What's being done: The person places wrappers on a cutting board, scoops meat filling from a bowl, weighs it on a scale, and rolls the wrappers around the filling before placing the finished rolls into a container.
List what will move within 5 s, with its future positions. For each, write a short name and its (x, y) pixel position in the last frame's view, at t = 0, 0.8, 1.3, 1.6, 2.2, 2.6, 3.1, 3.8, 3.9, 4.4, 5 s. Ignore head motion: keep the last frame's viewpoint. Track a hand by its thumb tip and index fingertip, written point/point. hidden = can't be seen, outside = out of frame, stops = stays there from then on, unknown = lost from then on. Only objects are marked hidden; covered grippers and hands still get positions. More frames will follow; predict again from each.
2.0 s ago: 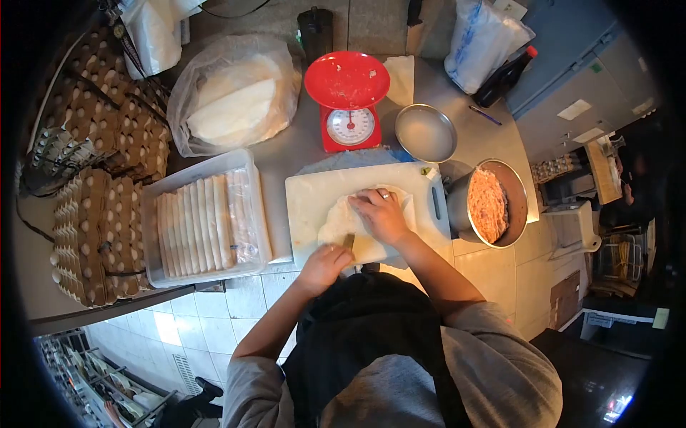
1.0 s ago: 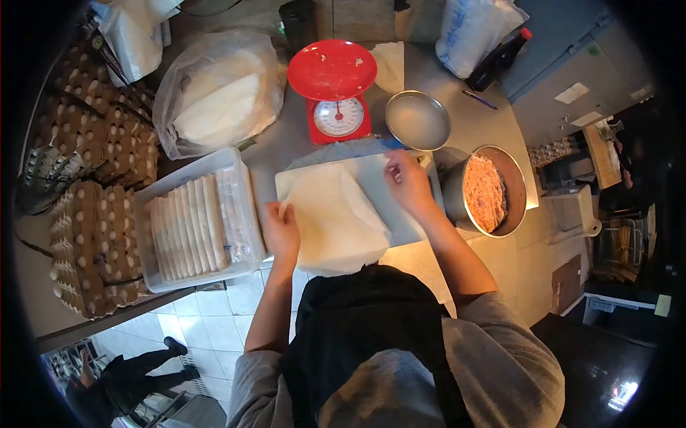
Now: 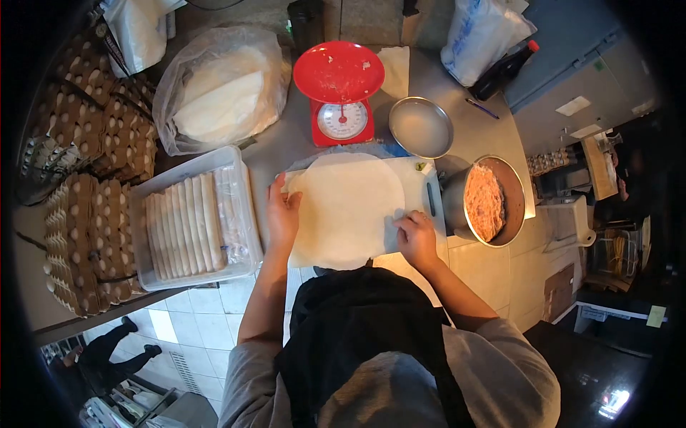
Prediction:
portion of pink meat filling: hidden hidden hidden (477, 182) (491, 210) (473, 105) (334, 62) (336, 70) (331, 67) (350, 194) (358, 209)
left hand: (298, 200)/(287, 176) (302, 205)/(301, 192) (466, 194)/(459, 175) (468, 185)/(461, 171) (468, 164)/(463, 153) (409, 209)/(400, 180) (306, 270)/(285, 249) (306, 258)/(288, 236) (307, 256)/(290, 234) (333, 229)/(317, 193) (343, 225)/(345, 212)
right hand: (403, 228)/(399, 217) (424, 219)/(417, 198) (484, 171)/(480, 168) (474, 172)/(467, 169) (490, 222)/(485, 207) (473, 104)/(465, 89) (341, 68)/(329, 52) (332, 64)/(333, 44) (325, 78)/(324, 55) (352, 208)/(337, 180) (379, 224)/(375, 212)

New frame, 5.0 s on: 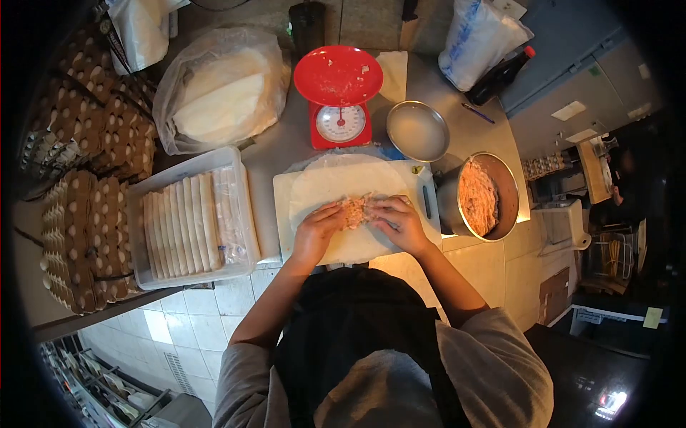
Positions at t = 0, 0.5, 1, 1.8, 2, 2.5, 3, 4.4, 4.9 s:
portion of pink meat filling: (355, 211) (359, 212) (360, 213) (339, 217) (349, 215) (357, 216) (356, 215) (337, 222) (353, 216)
left hand: (340, 226)/(342, 213) (355, 225)/(355, 199) (334, 228)/(342, 208) (322, 231)/(321, 217) (340, 233)/(337, 209) (381, 217)/(382, 202) (378, 215)/(384, 197) (326, 234)/(324, 220) (353, 225)/(352, 208)
right hand: (376, 226)/(372, 213) (369, 220)/(366, 202) (379, 220)/(375, 200) (357, 219)/(355, 214) (369, 217)/(367, 211) (393, 217)/(392, 203) (398, 217)/(396, 198) (358, 231)/(353, 219) (364, 217)/(365, 209)

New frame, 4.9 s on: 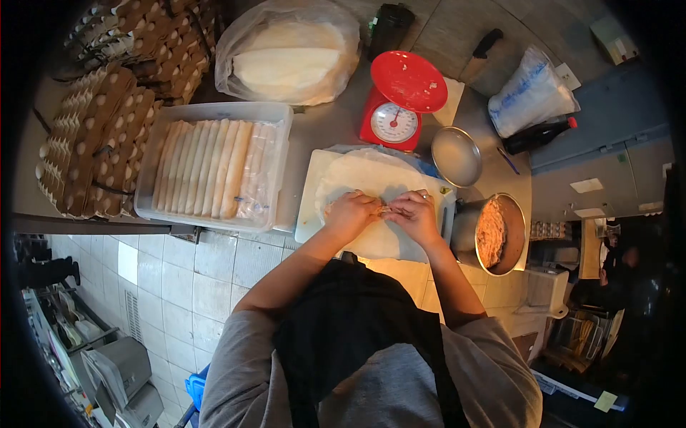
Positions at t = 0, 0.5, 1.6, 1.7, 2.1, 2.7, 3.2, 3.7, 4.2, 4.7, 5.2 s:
portion of pink meat filling: (379, 212) (381, 211) (382, 212) (380, 213) (376, 211) (365, 211) (384, 211) (380, 212) (391, 214) (389, 213) (382, 212)
left hand: (376, 220)/(380, 204) (396, 222)/(402, 210) (344, 223)/(353, 204) (338, 223)/(345, 203) (327, 219)/(334, 203) (346, 217)/(347, 206) (392, 223)/(398, 210) (413, 223)/(415, 214) (356, 220)/(360, 207) (355, 219)/(361, 203) (341, 224)/(346, 199)
right hand: (389, 216)/(392, 209) (411, 223)/(412, 207) (417, 230)/(419, 211) (416, 229)/(419, 212) (416, 229)/(419, 211) (372, 217)/(371, 212) (401, 221)/(403, 213) (421, 226)/(423, 212) (422, 228)/(424, 214) (416, 229)/(421, 211) (397, 263)/(394, 251)

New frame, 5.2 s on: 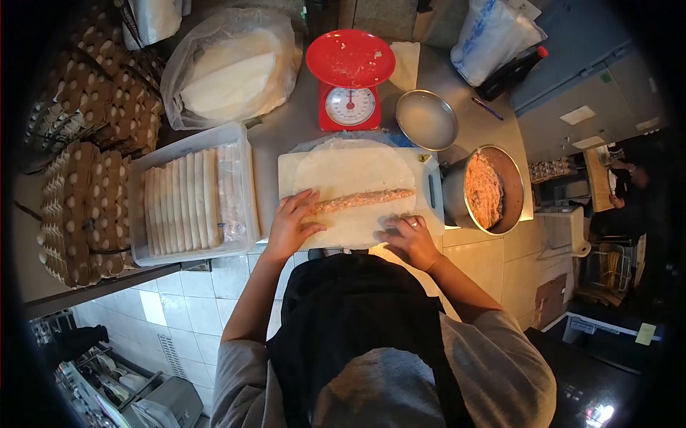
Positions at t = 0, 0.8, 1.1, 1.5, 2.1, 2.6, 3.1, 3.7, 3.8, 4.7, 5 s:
thin round white wrapper: (355, 196) (352, 185) (353, 183) (343, 182) (361, 181) (348, 186) (345, 185) (334, 186) (335, 186) (341, 191) (339, 190)
left hand: (321, 222)/(318, 197) (340, 218)/(340, 190) (341, 214)/(343, 195) (336, 219)/(343, 202) (332, 222)/(337, 208) (329, 220)/(330, 205) (325, 221)/(325, 206) (334, 217)/(334, 204) (335, 219)/(335, 205) (333, 224)/(330, 207) (329, 225)/(326, 210)
right hand: (389, 247)/(382, 235) (374, 187)/(366, 179) (362, 208)/(353, 196) (358, 209)/(356, 203) (424, 246)/(429, 238) (391, 217)/(388, 201) (392, 207)/(389, 197) (366, 210)/(368, 202) (367, 210)/(369, 202) (377, 216)/(374, 202) (380, 217)/(375, 202)

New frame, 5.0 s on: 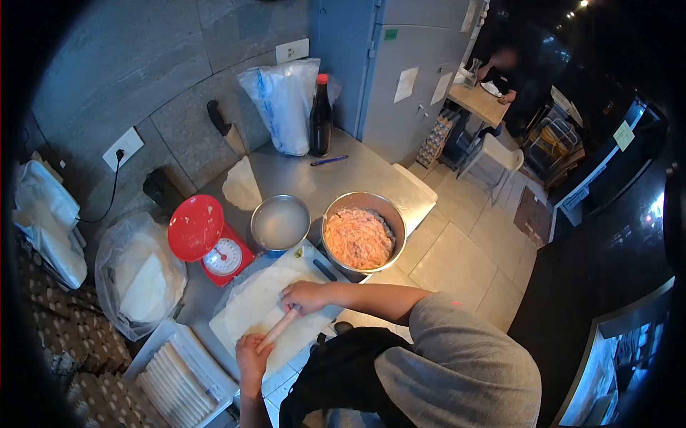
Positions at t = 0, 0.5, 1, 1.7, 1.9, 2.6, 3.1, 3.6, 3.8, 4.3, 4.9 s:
left hand: (273, 348)/(262, 340) (283, 339)/(271, 330) (282, 337)/(272, 328) (284, 340)/(272, 331) (276, 347)/(264, 339) (274, 355)/(262, 342) (282, 342)/(272, 333) (289, 335)/(278, 328) (289, 336)/(279, 328) (273, 351)/(261, 343) (273, 341)/(261, 327)
right hand: (302, 318)/(290, 311) (274, 324)/(268, 318) (294, 320)/(290, 315) (293, 328)/(281, 320) (303, 317)/(293, 309) (312, 314)/(298, 304) (299, 325)/(288, 317) (297, 327)/(282, 318) (297, 327)/(283, 319) (307, 315)/(294, 308) (297, 320)/(274, 312)

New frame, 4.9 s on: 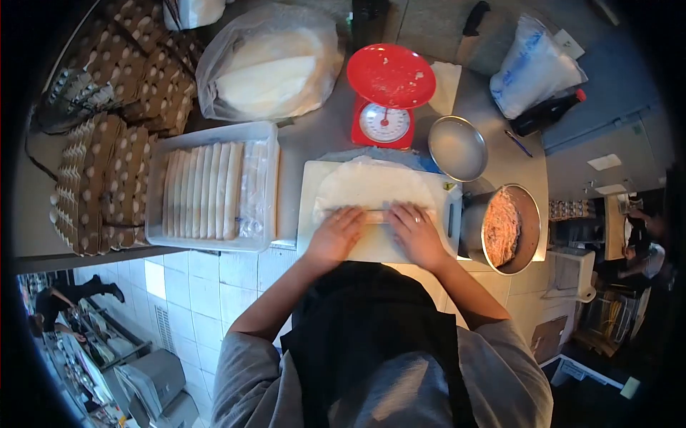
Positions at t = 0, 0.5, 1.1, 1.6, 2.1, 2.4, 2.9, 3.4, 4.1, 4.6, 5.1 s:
thin round white wrapper: (374, 207) (378, 195) (378, 182) (376, 218) (376, 218) (373, 217) (375, 216) (373, 219) (375, 215) (371, 220) (384, 222)
left hand: (358, 235)/(362, 214) (364, 212)/(367, 178) (361, 193)/(365, 175) (348, 232)/(354, 212) (347, 231)/(352, 212) (347, 231)/(352, 212) (348, 233)/(352, 212) (341, 231)/(341, 214) (339, 231)/(336, 219) (343, 233)/(340, 219) (367, 232)/(371, 219)
right hand: (396, 238)/(388, 214) (386, 214)/(391, 177) (393, 193)/(389, 178) (412, 213)/(415, 188) (400, 204)/(415, 179) (381, 228)/(405, 200) (350, 225)/(366, 191) (380, 206)/(396, 178) (349, 234)/(354, 198) (429, 175)/(451, 156) (394, 230)/(418, 203)

